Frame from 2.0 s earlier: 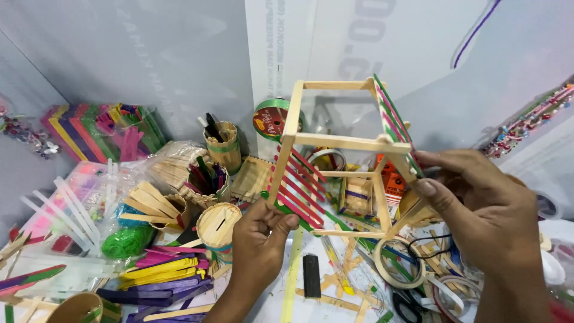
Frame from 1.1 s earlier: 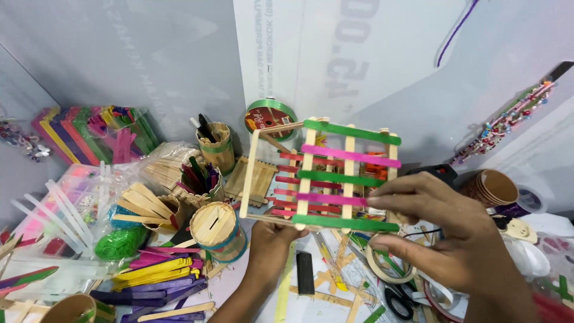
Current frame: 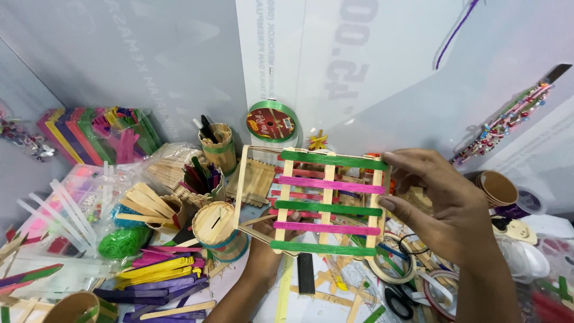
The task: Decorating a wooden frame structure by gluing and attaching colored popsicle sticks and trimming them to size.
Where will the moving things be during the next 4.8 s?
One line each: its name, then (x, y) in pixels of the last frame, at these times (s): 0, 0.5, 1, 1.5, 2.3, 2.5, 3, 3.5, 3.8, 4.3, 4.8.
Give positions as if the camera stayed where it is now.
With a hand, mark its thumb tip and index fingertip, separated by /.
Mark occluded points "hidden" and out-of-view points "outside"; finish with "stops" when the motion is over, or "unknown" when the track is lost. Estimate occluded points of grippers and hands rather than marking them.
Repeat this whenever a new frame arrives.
popsicle stick frame with colored slats: (316, 199) (317, 203) (312, 208) (310, 207) (322, 191) (325, 196) (333, 192) (342, 192) (348, 192) (352, 193) (354, 196)
left hand: (304, 217)/(306, 208) (299, 214)/(304, 216) (300, 209)/(305, 207) (301, 210)/(306, 204) (302, 218)/(305, 207) (301, 216)/(306, 205) (298, 223)/(299, 220) (291, 207)/(299, 219) (300, 211)/(310, 234) (285, 212)/(276, 231) (260, 199)/(265, 220)
right hand: (384, 202)/(388, 156) (380, 204)/(383, 162) (367, 209)/(375, 169) (365, 206)/(371, 167) (376, 194)/(370, 156) (377, 203)/(373, 172) (393, 184)/(393, 181) (402, 170)/(402, 170) (412, 160)/(409, 166) (415, 160)/(412, 167) (417, 160)/(414, 171)

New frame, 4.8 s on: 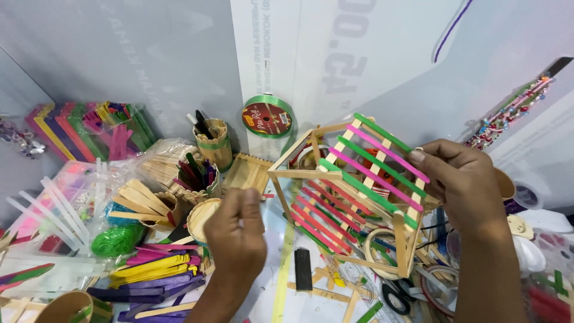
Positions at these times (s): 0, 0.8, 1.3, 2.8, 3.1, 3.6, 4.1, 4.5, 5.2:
popsicle stick frame with colored slats: (350, 192) (346, 187) (361, 195) (349, 186) (345, 186) (354, 212) (358, 202) (362, 216) (337, 219)
left hand: (253, 195)/(260, 216) (302, 208)/(289, 225) (311, 224)/(286, 244) (302, 210)/(286, 229) (298, 208)/(295, 223) (303, 217)/(313, 224) (282, 204)/(304, 207) (272, 202)/(274, 176) (290, 189)/(294, 172)
right hand: (414, 155)/(411, 166) (412, 149)/(409, 154) (411, 144)/(401, 147) (418, 143)/(407, 144) (420, 151)/(411, 154) (411, 177)/(412, 132) (412, 169)/(411, 149) (393, 179)/(396, 153) (374, 234)/(370, 207)

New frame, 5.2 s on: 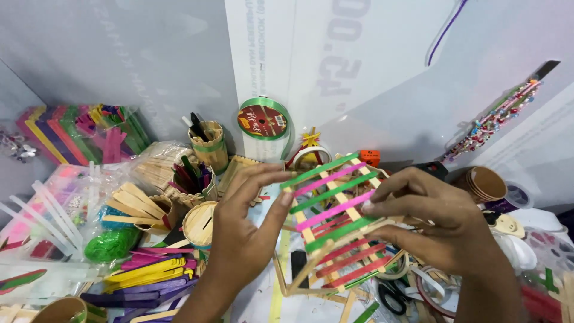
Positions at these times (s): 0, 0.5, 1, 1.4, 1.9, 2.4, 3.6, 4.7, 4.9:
popsicle stick frame with colored slats: (334, 223) (339, 233) (336, 224) (338, 225) (337, 228) (335, 226) (323, 209) (323, 208) (329, 209)
left hand: (288, 193)/(291, 176) (312, 181)/(311, 183) (281, 146)/(280, 147) (282, 162)/(282, 151) (302, 170)/(304, 180) (293, 163)/(296, 167) (308, 185)/(310, 183) (308, 199)/(300, 187) (304, 209)/(288, 186)
right hand: (371, 237)/(366, 210) (372, 247)/(365, 222) (372, 233)/(366, 207) (370, 221)/(370, 193) (366, 232)/(364, 200) (368, 216)/(365, 188) (367, 197)/(359, 186) (369, 194)/(356, 186) (370, 190)/(360, 183)

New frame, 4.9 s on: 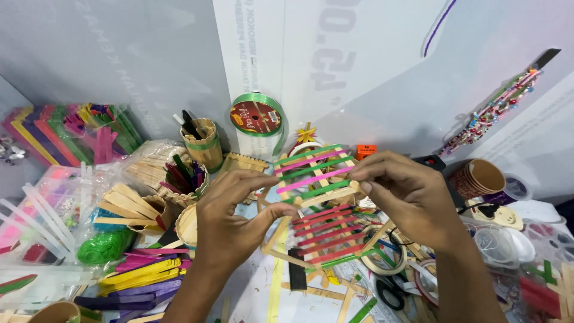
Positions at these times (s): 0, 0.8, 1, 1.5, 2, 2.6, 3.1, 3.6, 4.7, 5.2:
popsicle stick frame with colored slats: (321, 206) (310, 203) (309, 204) (304, 199) (305, 212) (284, 211) (302, 207) (314, 208) (289, 213) (300, 208)
green popsicle stick: hidden hidden hidden hidden (168, 164) (168, 160) (254, 130) (282, 137) hidden hidden
pink popsicle stick: hidden hidden hidden hidden hidden hidden hidden hidden (181, 165) (195, 140)
left hand: (295, 206)/(278, 183) (275, 195)/(276, 180) (271, 193)/(272, 178) (272, 187)/(274, 175) (286, 214)/(288, 198) (281, 217)/(279, 205) (285, 215)/(285, 200) (296, 216)/(296, 200) (286, 215)/(287, 200) (287, 218)/(289, 204)
right hand: (363, 186)/(352, 179) (354, 180)/(342, 160) (356, 181)/(348, 163) (373, 257)/(357, 249) (227, 147)/(228, 154) (175, 130)/(180, 147) (303, 110)/(304, 114) (322, 114)/(322, 112) (175, 129)/(177, 147) (203, 109)/(209, 120)

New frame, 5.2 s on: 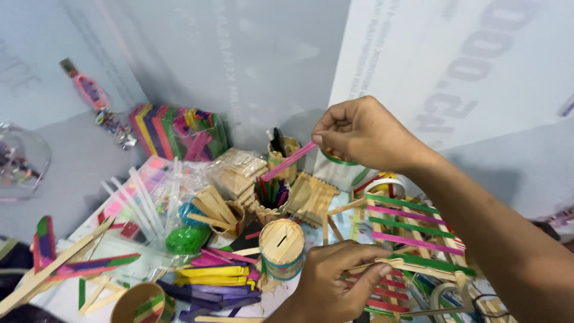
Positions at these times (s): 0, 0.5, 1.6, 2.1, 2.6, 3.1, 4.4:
popsicle stick frame with colored slats: (404, 258) (369, 284) (400, 241) (403, 238) (395, 242) (400, 234) (404, 250)
pink popsicle stick: (289, 161) hidden (269, 191) stops
yellow popsicle stick: hidden hidden hidden hidden hidden (186, 289) (375, 250)
yellow popsicle stick: hidden hidden hidden hidden hidden (187, 290) (376, 252)
left hand: (387, 265)/(389, 250) (375, 270)/(374, 255) (379, 255)/(389, 227) (376, 243)/(381, 224) (360, 246)/(367, 220) (346, 262)/(355, 240) (369, 250)/(372, 219)
right hand: (313, 137)/(316, 148) (242, 193)/(244, 190) (224, 266)/(220, 268) (221, 266)/(227, 263) (219, 277)/(210, 276) (286, 302)/(254, 286) (407, 283)/(401, 274)

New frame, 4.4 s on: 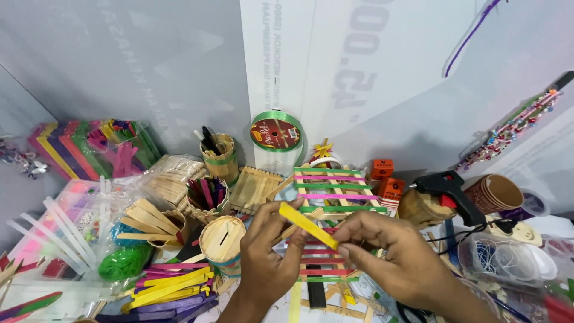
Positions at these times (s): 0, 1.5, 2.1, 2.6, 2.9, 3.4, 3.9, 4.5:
yellow popsicle stick: (309, 226) (331, 191) (332, 191) (333, 190) (337, 190) (333, 189) (327, 188) (334, 186)
yellow popsicle stick: (310, 228) (335, 206) (335, 217) (336, 217) (338, 216) (336, 215) (330, 216) (334, 212)
right hand: (340, 250)/(335, 243) (359, 210)/(358, 217) (360, 219)/(354, 218) (371, 209)/(350, 213) (380, 213)/(365, 217) (373, 215)/(354, 208) (359, 214)/(332, 209) (387, 209)/(365, 209)

